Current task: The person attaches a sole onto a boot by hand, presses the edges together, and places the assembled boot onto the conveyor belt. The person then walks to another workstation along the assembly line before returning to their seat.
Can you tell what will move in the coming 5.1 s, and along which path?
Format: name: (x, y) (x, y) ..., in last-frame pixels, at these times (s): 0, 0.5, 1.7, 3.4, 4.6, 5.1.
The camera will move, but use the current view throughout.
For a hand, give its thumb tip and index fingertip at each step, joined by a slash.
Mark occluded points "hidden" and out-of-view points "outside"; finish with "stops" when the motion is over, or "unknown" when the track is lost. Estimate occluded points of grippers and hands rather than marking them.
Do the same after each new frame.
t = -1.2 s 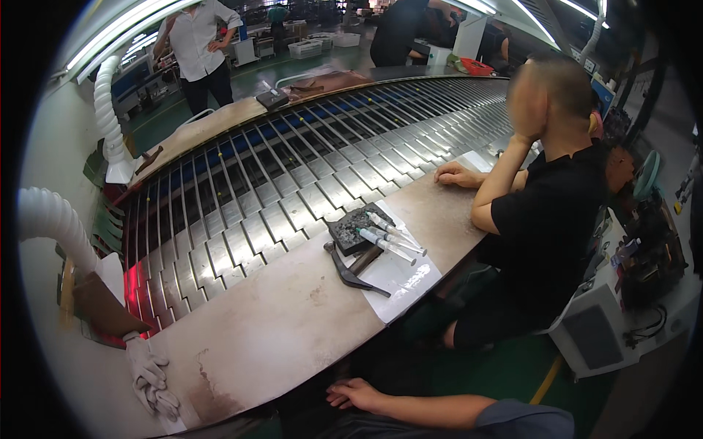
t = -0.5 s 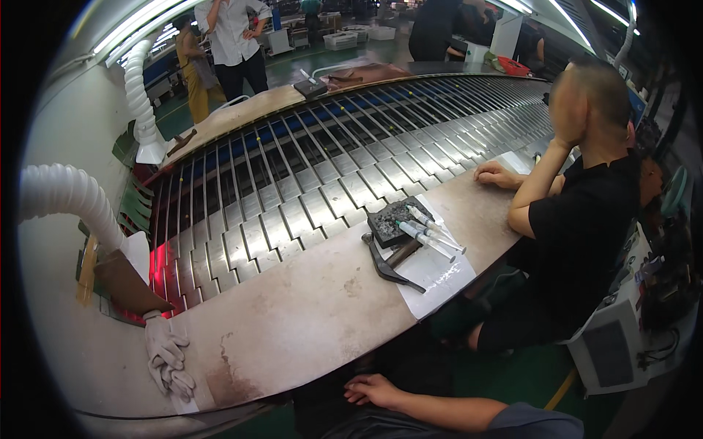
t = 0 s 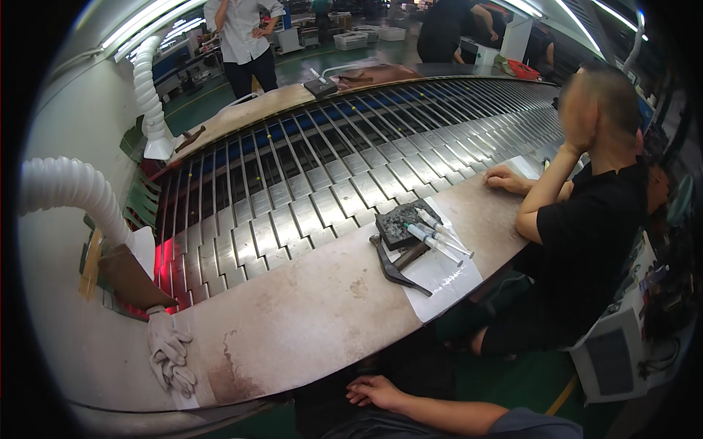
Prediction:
left hand: outside outside (288, 364)/(281, 363) (276, 362)/(269, 362) (270, 362)/(264, 361) (269, 365)/(262, 363)

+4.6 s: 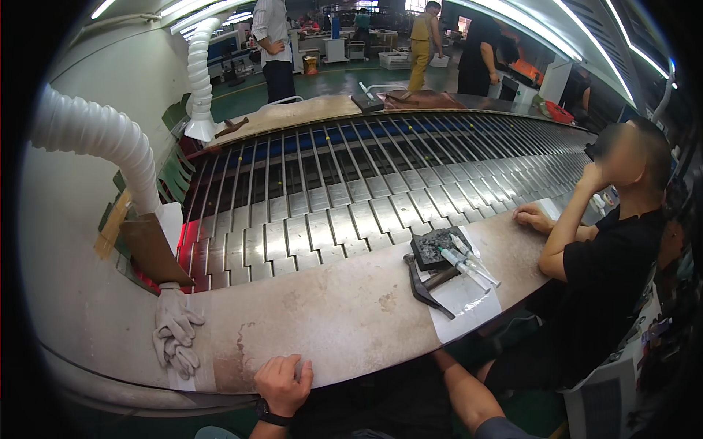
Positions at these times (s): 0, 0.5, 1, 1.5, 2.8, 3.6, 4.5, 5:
left hand: (305, 360)/(299, 358) (303, 362)/(296, 359) (300, 363)/(292, 360) (294, 362)/(288, 360) (289, 362)/(282, 361) (291, 365)/(282, 363) (391, 411)/(388, 401) (422, 433)/(416, 424)

